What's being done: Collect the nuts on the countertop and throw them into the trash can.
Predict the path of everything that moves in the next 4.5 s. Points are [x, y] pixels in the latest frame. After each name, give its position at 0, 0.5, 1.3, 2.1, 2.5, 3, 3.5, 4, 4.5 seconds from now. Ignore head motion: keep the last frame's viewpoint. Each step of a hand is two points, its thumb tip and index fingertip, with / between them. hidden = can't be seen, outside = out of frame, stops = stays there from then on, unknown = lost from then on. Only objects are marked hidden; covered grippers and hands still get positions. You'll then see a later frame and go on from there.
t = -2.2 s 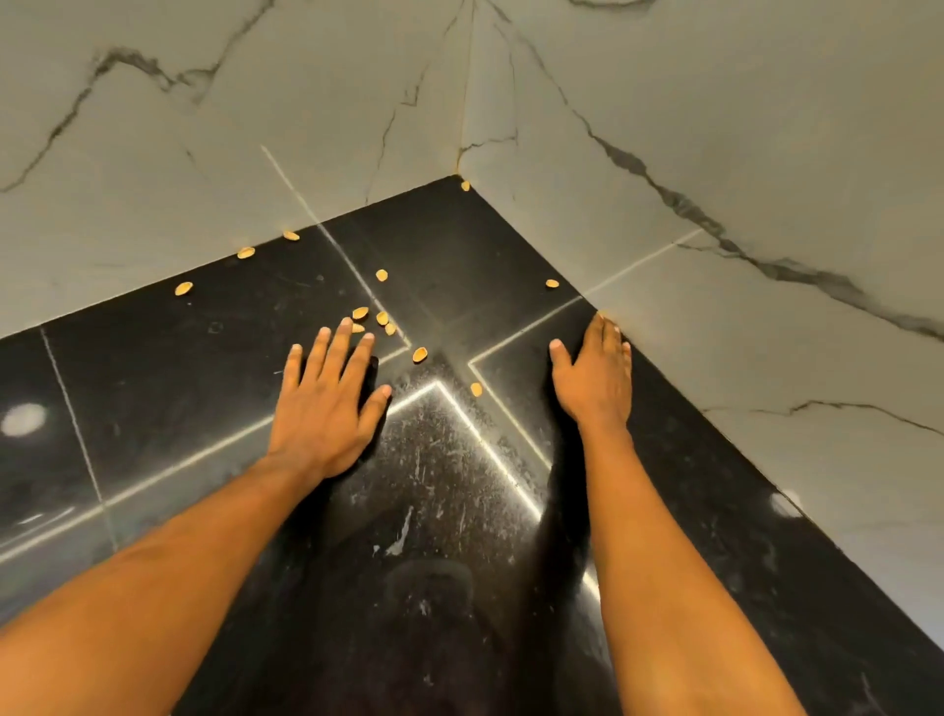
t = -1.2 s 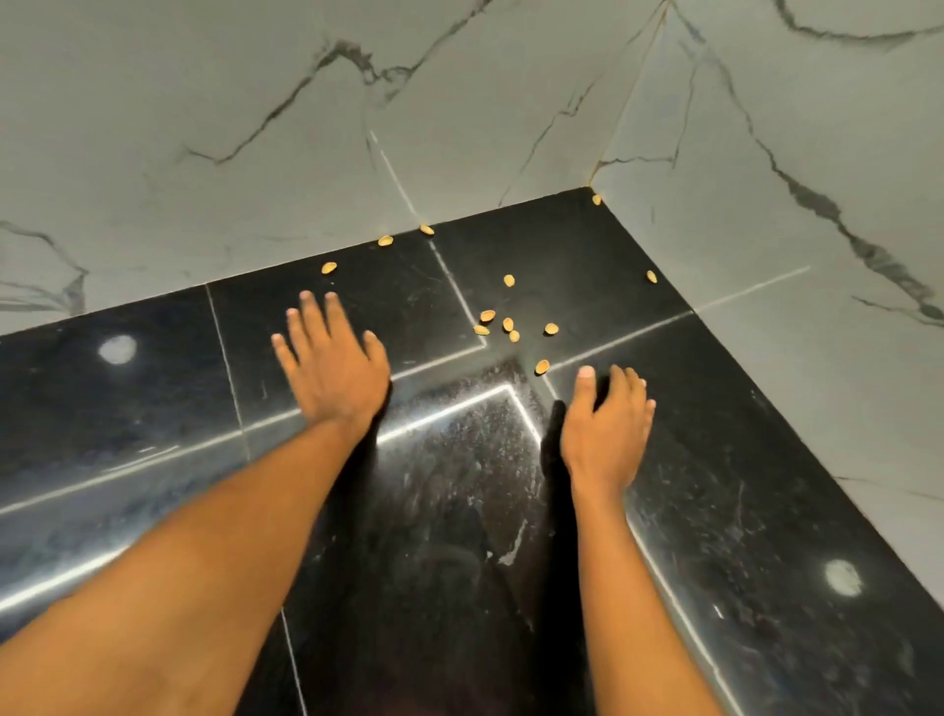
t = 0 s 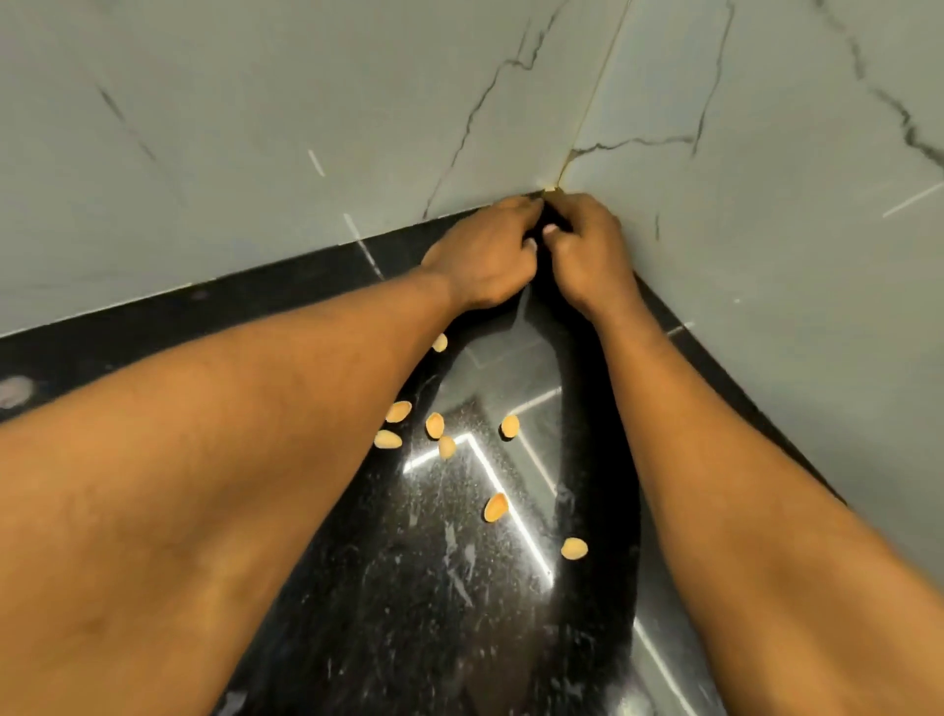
bunch of tan pistachio shells: [450, 433] [448, 435] hidden outside outside outside outside outside outside
left hand: [530, 239]/[543, 205] [523, 235]/[542, 198] outside/[435, 647] outside outside outside outside outside unknown
right hand: [549, 230]/[537, 202] [539, 231]/[525, 227] outside/[410, 697] outside outside outside outside outside outside

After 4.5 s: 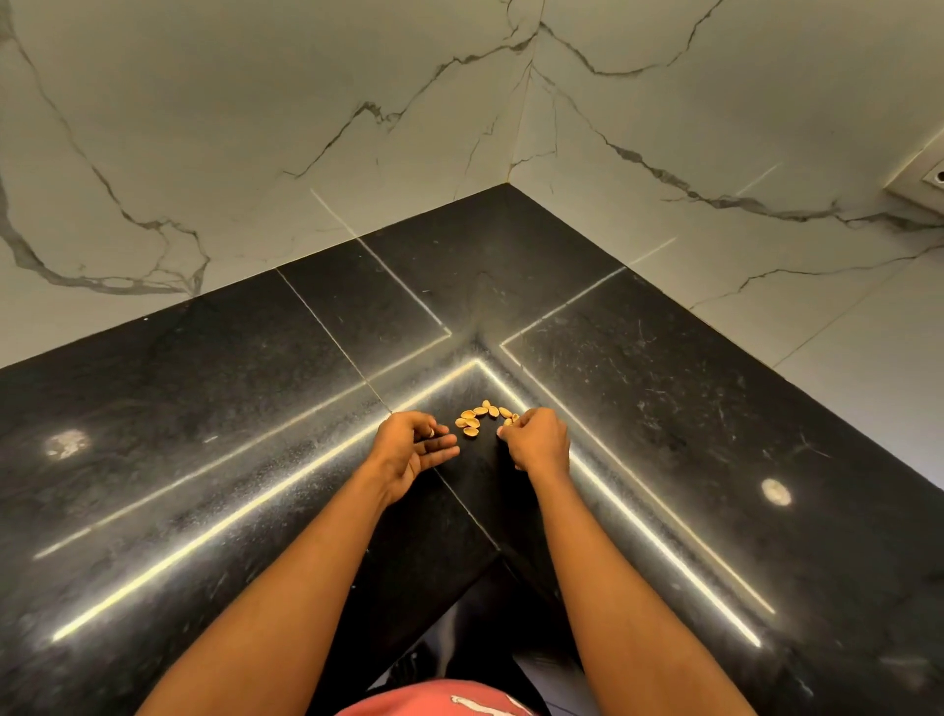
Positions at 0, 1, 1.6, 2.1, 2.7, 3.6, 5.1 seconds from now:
left hand: [429, 437]/[437, 430] [469, 421]/[461, 432] [452, 421]/[436, 436] [477, 418]/[472, 421] [484, 418]/[473, 415] [469, 419]/[463, 407] [439, 428]/[437, 435]
right hand: [500, 432]/[512, 442] [507, 418]/[526, 414] [513, 429]/[522, 435] [516, 439]/[532, 439] [545, 435]/[543, 440] [503, 434]/[517, 427] [479, 433]/[496, 456]

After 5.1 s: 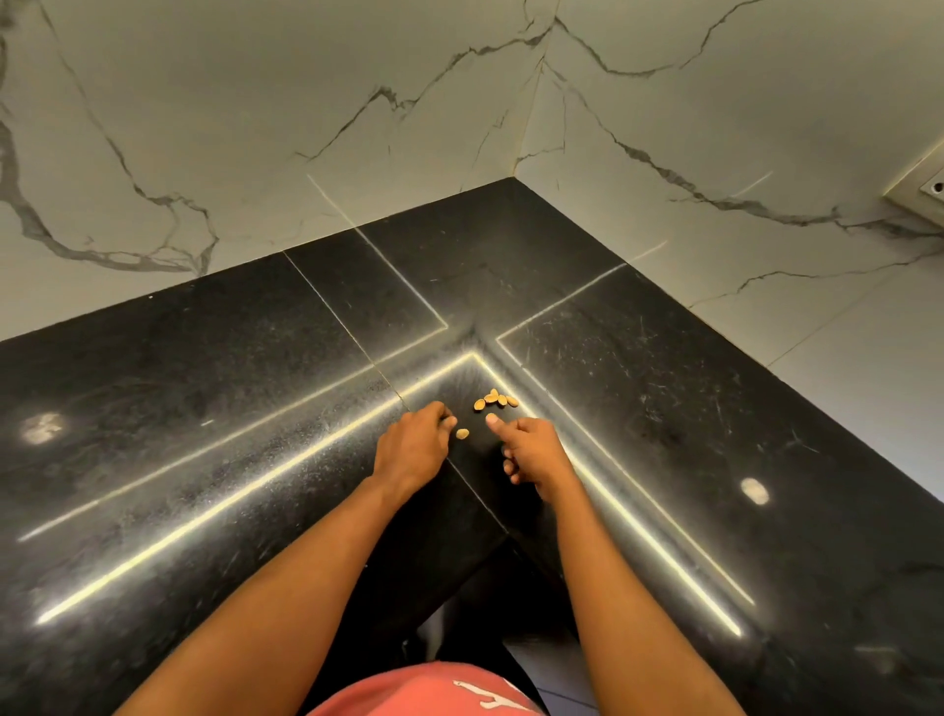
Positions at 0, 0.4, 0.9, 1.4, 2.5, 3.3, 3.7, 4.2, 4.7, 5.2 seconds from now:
bunch of tan pistachio shells: [494, 402] [491, 402] [487, 402] [496, 400] [492, 398] [495, 398] [499, 395] [499, 396] [507, 398] [513, 399]
left hand: [450, 414]/[447, 420] [455, 429]/[454, 425] [459, 429]/[456, 427] [456, 421]/[457, 413] [451, 424]/[457, 416] [463, 435]/[453, 446] [463, 383]/[470, 399] [490, 391]/[484, 387] [480, 377]/[480, 379] [502, 379]/[498, 373]
right hand: [489, 420]/[506, 442] [468, 422]/[466, 432] [471, 424]/[474, 437] [494, 422]/[494, 430] [489, 402]/[502, 420] [497, 412]/[495, 413] [529, 375]/[537, 400] [496, 395]/[509, 393] [553, 397]/[551, 393] [521, 388]/[525, 385]

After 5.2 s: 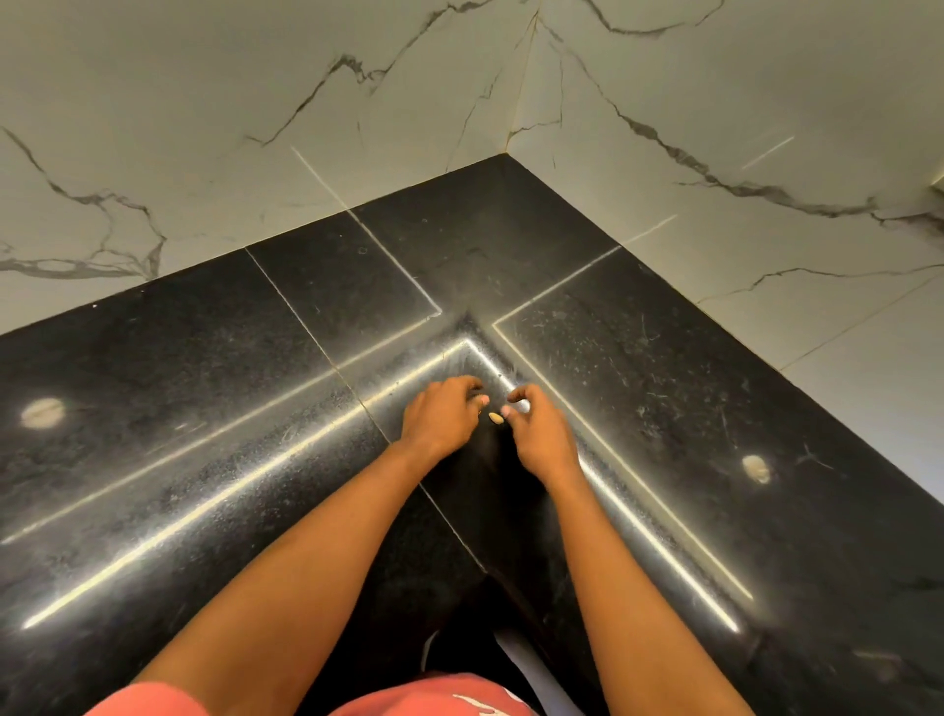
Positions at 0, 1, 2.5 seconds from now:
bunch of tan pistachio shells: [496, 418] hidden outside
left hand: [483, 396]/[480, 387] [473, 392]/[470, 411] outside
right hand: [505, 406]/[509, 402] [507, 411]/[502, 423] outside

